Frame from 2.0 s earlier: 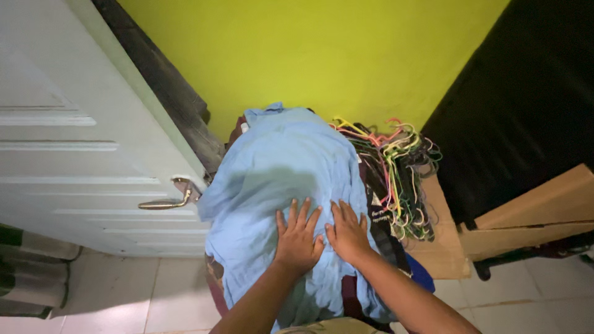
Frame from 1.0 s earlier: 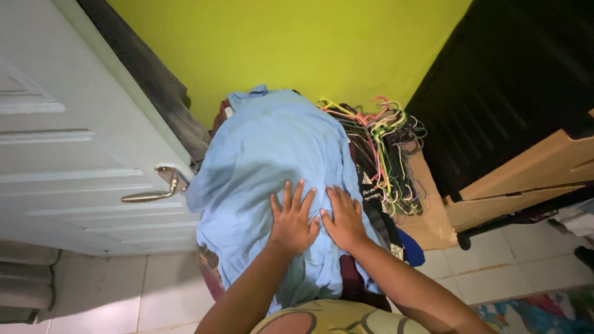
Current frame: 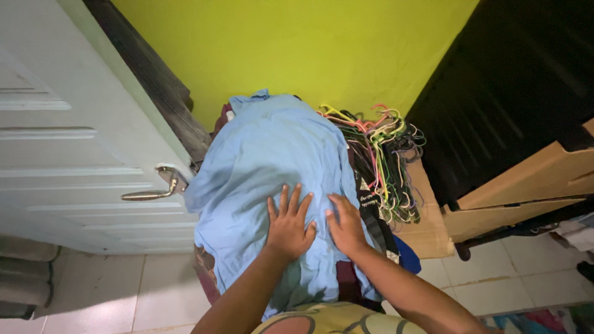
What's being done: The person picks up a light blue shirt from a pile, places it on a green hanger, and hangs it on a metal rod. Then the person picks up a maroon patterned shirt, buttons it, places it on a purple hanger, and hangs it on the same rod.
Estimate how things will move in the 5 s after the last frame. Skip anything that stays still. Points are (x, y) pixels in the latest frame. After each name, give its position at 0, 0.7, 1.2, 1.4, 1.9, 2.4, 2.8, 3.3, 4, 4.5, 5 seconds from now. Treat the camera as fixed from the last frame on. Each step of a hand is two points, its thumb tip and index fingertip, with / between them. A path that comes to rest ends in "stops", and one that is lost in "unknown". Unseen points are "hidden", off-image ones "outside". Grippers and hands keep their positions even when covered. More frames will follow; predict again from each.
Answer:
light blue shirt: (274, 188) (281, 188) (284, 181) (290, 174) (294, 198) (267, 207) (245, 220) (238, 223) (278, 231) (310, 254) (267, 193)
left hand: (313, 224)/(309, 194) (287, 276)/(282, 264) (266, 247)/(266, 235) (179, 219)/(186, 212) (248, 230)/(269, 221) (267, 237)/(275, 223) (254, 294)/(247, 258) (187, 305)/(185, 276) (245, 264)/(237, 223) (199, 282)/(199, 269) (179, 136)/(168, 110)
right hand: (328, 211)/(329, 195) (360, 193)/(368, 189) (393, 166)/(387, 165) (418, 154)/(411, 151) (401, 170)/(407, 167) (311, 259)/(302, 244) (309, 173)/(310, 143) (284, 156)/(280, 149) (382, 190)/(375, 187) (445, 185)/(435, 183) (379, 89)/(385, 72)

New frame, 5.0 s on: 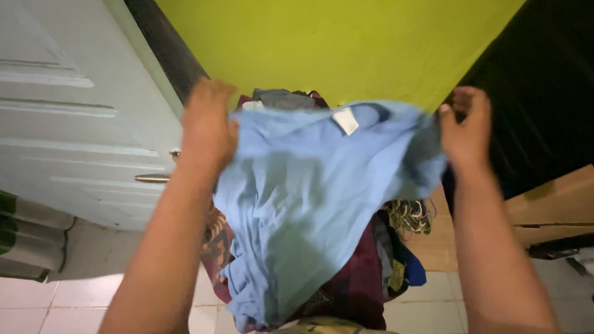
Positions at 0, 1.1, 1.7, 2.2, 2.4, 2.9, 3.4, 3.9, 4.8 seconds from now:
light blue shirt: (306, 190) (298, 185) (282, 184) (287, 174) (285, 179) (278, 189) (271, 191) (272, 197) (302, 205)
left hand: (236, 116)/(232, 87) (210, 171)/(215, 164) (188, 191)/(192, 180) (196, 200)/(196, 192) (167, 191)/(171, 188) (186, 215)/(197, 206) (185, 218)/(193, 207) (159, 222)/(172, 215) (179, 237)/(184, 240)
right hand: (446, 105)/(458, 89) (393, 174)/(382, 173) (392, 196)/(376, 196) (408, 179)/(410, 163) (427, 154)/(419, 150) (362, 216)/(363, 218) (387, 202)/(389, 199) (403, 221)/(396, 213) (472, 276)/(466, 284)

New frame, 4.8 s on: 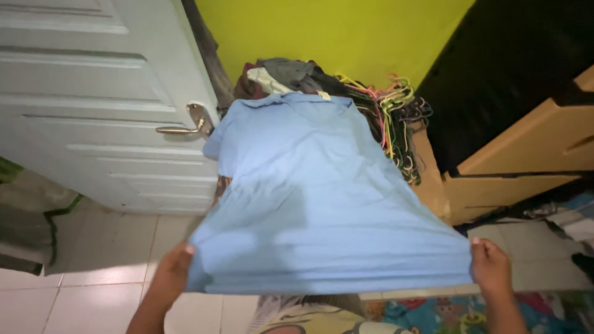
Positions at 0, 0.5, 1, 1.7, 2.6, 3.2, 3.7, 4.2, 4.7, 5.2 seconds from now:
light blue shirt: (311, 199) (314, 189) (330, 201) (317, 198) (322, 208) (320, 206) (329, 193) (317, 189) (321, 181) (321, 178)
left hand: (190, 249)/(194, 252) (256, 238)/(256, 233) (258, 210)/(252, 201) (233, 220)/(236, 218) (206, 212)/(197, 211) (267, 157)/(264, 147) (279, 134)/(270, 120) (320, 165)/(321, 155) (314, 149)/(320, 142) (313, 146)/(318, 138)
right hand: (473, 240)/(469, 249) (408, 245)/(404, 244) (423, 219)/(418, 221) (418, 200)/(403, 204) (431, 212)/(436, 210) (377, 152)/(378, 148) (348, 137)/(353, 121) (328, 155)/(322, 152) (356, 131)/(356, 129) (387, 147)/(388, 147)

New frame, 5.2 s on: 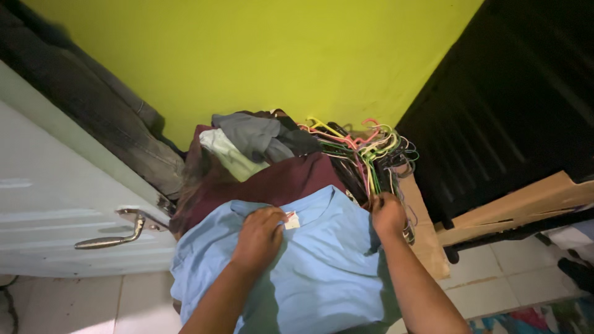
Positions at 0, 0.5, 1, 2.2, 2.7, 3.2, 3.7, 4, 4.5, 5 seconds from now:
light blue shirt: (292, 267) (297, 268) (288, 279) (284, 290) (268, 290) (277, 281) (278, 279) (280, 280) (274, 280) (270, 279)
green wire hanger: (375, 180) (436, 150) (372, 157) (245, 218) (205, 228) (222, 219) (215, 205) (215, 202) (219, 210) (223, 212)
left hand: (281, 228)/(285, 219) (281, 228)/(286, 220) (243, 224)/(220, 210) (223, 222)/(226, 211) (225, 221)/(220, 216) (231, 215)/(228, 216) (219, 197)/(219, 200) (209, 193)/(214, 197) (228, 202)/(226, 204) (236, 203)/(236, 205)
right hand: (377, 197)/(380, 197) (427, 172)/(423, 168) (423, 178)/(415, 176) (305, 202)/(300, 200) (270, 220)/(268, 220) (330, 206)/(315, 208) (350, 220)/(341, 220) (351, 228)/(342, 228) (348, 218)/(343, 215) (335, 215)/(330, 208)

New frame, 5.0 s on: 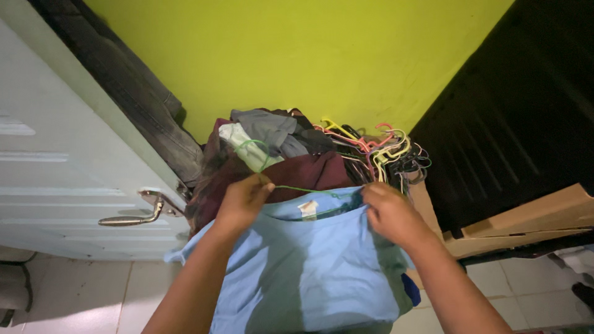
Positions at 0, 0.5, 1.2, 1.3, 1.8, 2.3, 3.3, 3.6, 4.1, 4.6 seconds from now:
light blue shirt: (302, 264) (302, 268) (296, 261) (297, 259) (296, 265) (297, 265) (300, 259) (301, 255) (301, 247) (302, 245)
green wire hanger: (265, 193) (279, 197) (311, 175) (314, 169) (296, 179) (297, 176) (272, 168) (280, 163) stops
left hand: (272, 186)/(271, 188) (288, 190)/(285, 193) (257, 189)/(250, 180) (243, 193)/(239, 195) (235, 191)/(234, 177) (230, 195)/(229, 193) (221, 188)/(215, 180) (203, 201)/(190, 187) (217, 274)/(211, 289) (176, 268)/(174, 269)
right hand: (371, 208)/(367, 200) (346, 208)/(352, 182) (353, 178)/(358, 182) (355, 171)/(359, 174) (336, 175)/(339, 175) (337, 175)/(339, 172) (367, 173)/(366, 172) (381, 191)/(391, 191) (396, 235)/(394, 237) (431, 225)/(433, 229)

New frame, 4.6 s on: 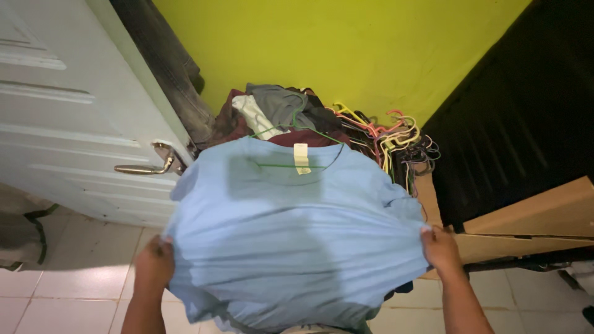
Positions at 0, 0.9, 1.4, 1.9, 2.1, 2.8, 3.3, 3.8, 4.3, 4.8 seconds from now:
light blue shirt: (295, 232) (302, 240) (292, 227) (346, 255) (393, 289) (562, 331) outside outside outside outside
green wire hanger: (294, 141) (304, 140) (315, 129) (469, 204) (556, 262) outside outside outside outside outside
left hand: (167, 239)/(164, 241) (255, 155)/(253, 152) (268, 143)/(267, 135) (368, 183)/(367, 176) (422, 207)/(419, 200) (527, 228)/(526, 223) (585, 170)/(583, 167) outside outside outside
right hand: (423, 228)/(425, 232) (370, 165)/(374, 157) (414, 181)/(422, 177) (568, 306)/(589, 309) outside outside outside outside outside unknown

